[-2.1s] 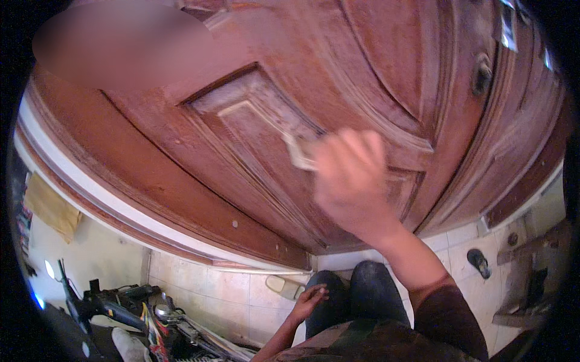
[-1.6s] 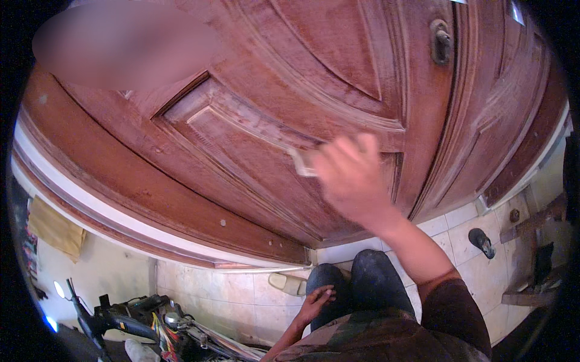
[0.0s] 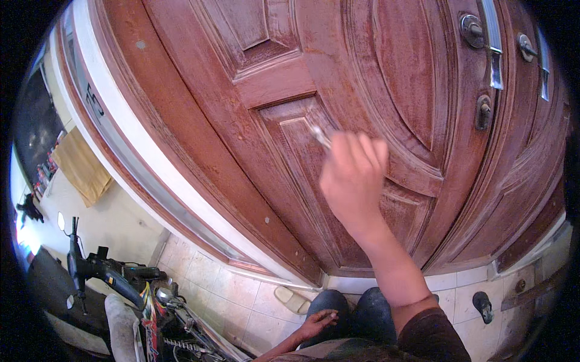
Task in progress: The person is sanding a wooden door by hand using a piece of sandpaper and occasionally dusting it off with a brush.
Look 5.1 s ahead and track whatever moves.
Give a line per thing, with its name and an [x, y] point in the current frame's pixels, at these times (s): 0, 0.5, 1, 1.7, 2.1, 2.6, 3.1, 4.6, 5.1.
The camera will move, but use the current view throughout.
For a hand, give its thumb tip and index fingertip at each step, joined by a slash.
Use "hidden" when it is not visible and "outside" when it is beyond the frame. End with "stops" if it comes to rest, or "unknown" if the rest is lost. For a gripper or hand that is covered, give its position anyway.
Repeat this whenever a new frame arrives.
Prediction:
sanding pad: [322, 138] [316, 125] [312, 117] [330, 131] [335, 145] [343, 146] [344, 123] [330, 177] [336, 173]
left hand: [334, 314]/[338, 311] [329, 310]/[334, 308] [327, 310]/[332, 308] [328, 310]/[333, 309] [321, 301]/[326, 300] [317, 303]/[322, 303] [321, 304]/[325, 305] [314, 306]/[318, 308] [316, 312]/[319, 312]
right hand: [332, 148]/[332, 148] [326, 136]/[324, 132] [324, 133]/[323, 128] [333, 143]/[331, 131] [341, 150]/[335, 137] [345, 146]/[342, 139] [348, 146]/[341, 126] [347, 189]/[350, 187] [344, 187]/[349, 181]

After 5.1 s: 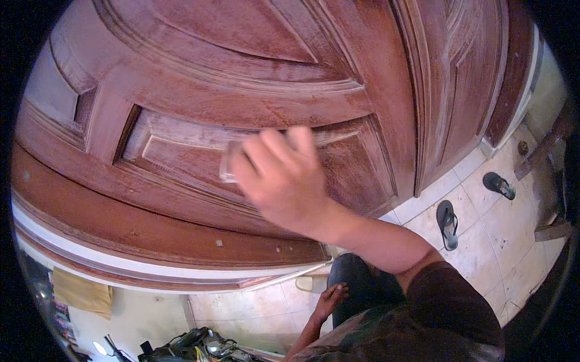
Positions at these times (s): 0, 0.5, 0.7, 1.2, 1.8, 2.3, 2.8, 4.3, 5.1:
sanding pad: [232, 163] [193, 170] [255, 163] [288, 166] [255, 163] [185, 157] [159, 153] [372, 149] [362, 144]
left hand: [339, 286]/[343, 284] [338, 287]/[343, 286] [330, 290]/[337, 287] [330, 289]/[337, 287] [329, 292]/[335, 290] [328, 293]/[335, 292] [323, 294]/[330, 292] [317, 302]/[323, 300] [319, 304]/[324, 304]
right hand: [251, 172]/[253, 161] [215, 175]/[214, 167] [276, 165]/[274, 158] [302, 165]/[296, 152] [271, 165]/[268, 156] [218, 170]/[221, 163] [191, 172]/[193, 165] [372, 153]/[374, 142] [371, 156]/[372, 141]

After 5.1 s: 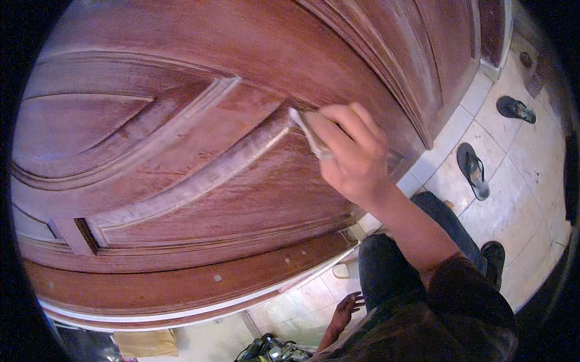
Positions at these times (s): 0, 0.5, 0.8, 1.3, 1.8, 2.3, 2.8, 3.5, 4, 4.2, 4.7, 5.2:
sanding pad: [310, 134] [289, 144] [286, 151] [286, 144] [285, 135] [333, 156] [360, 222] [440, 197] [411, 224] [406, 249] [388, 260] [381, 266]
orange-handled paintbrush: hidden hidden hidden hidden hidden hidden hidden hidden [514, 159] [467, 175] [89, 331] [228, 280]
left hand: [353, 296]/[361, 293] [358, 294]/[364, 292] [359, 294]/[365, 292] [357, 291]/[364, 289] [355, 290]/[363, 288] [358, 284]/[362, 280] [362, 234]/[368, 213] [425, 200]/[430, 192] [407, 225]/[409, 219] [403, 250]/[406, 242] [380, 261]/[386, 259] [372, 266]/[379, 264]
right hand: [330, 143]/[321, 125] [319, 149]/[308, 130] [313, 154]/[300, 136] [301, 147]/[294, 132] [306, 145]/[290, 126] [330, 161]/[315, 146] [357, 240]/[354, 202] [489, 111]/[479, 73] [358, 232]/[350, 217] [441, 190]/[437, 172] [89, 281]/[92, 262] [266, 210]/[270, 207]

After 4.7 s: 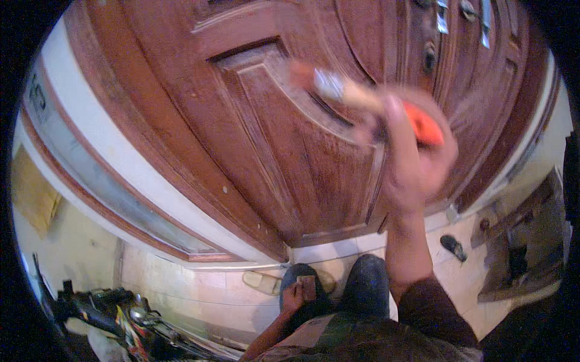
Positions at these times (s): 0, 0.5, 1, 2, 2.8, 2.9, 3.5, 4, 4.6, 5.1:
orange-handled paintbrush: [364, 98] [379, 166] [357, 144] [404, 152] [265, 60] [222, 92] [220, 81] [384, 97] [442, 142] [419, 169]
right hand: [384, 103]/[379, 100] [385, 160]/[384, 161] [373, 143]/[374, 145] [407, 151]/[410, 155] [282, 66]/[283, 65] [264, 74]/[265, 76] [251, 90]/[252, 82] [370, 111]/[369, 112] [435, 142]/[436, 144] [408, 166]/[410, 166]

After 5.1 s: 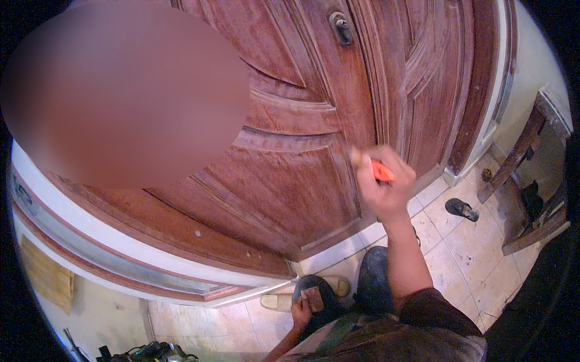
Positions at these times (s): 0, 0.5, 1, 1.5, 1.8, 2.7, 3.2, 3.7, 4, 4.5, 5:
sanding pad: [313, 300] [313, 300] [312, 299] [315, 275] [316, 274] [333, 260] [266, 194] [239, 165] [247, 157] [246, 167] [247, 178]
orange-handled paintbrush: [370, 164] [342, 186] [382, 221] [321, 262] [293, 273] [309, 276] [296, 298] [273, 315] stops
left hand: [304, 296]/[308, 300] [306, 297]/[310, 301] [304, 297]/[308, 300] [300, 271]/[318, 258] [300, 270]/[313, 265] [328, 274]/[331, 277] [312, 295]/[314, 296] [287, 313]/[287, 316] stops
right hand: [365, 159]/[368, 158] [350, 191]/[349, 183] [385, 216]/[385, 219] [319, 266]/[318, 260] [327, 281]/[319, 271] [330, 254]/[331, 250] [251, 196]/[266, 187] [224, 158]/[243, 148] [235, 143]/[255, 143] [243, 176]/[247, 165] [249, 187]/[234, 169]

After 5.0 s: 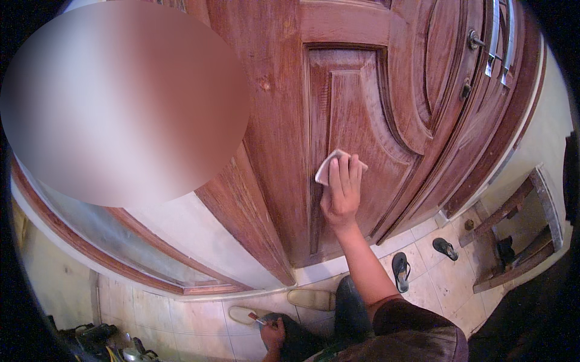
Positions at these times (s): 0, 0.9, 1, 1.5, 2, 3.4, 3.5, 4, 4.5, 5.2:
sanding pad: [337, 168] [329, 169] [335, 119] [332, 185] [329, 215] [324, 215] [343, 146] [344, 135] [357, 207] [376, 188]
left hand: [281, 319]/[276, 325] [281, 320]/[276, 326] [280, 320]/[276, 326] [280, 320]/[276, 325] [279, 322]/[276, 327] [277, 324]/[274, 329] [274, 323]/[271, 328] [272, 324]/[269, 328] [270, 321]/[266, 327] [267, 324]/[263, 328]
right hand: [330, 178]/[331, 155] [332, 179]/[325, 157] [334, 154]/[329, 127] [328, 196]/[329, 172] [327, 219]/[323, 198] [321, 217]/[322, 194] [339, 179]/[346, 147] [343, 176]/[347, 145] [347, 210]/[355, 193] [368, 196]/[381, 179]

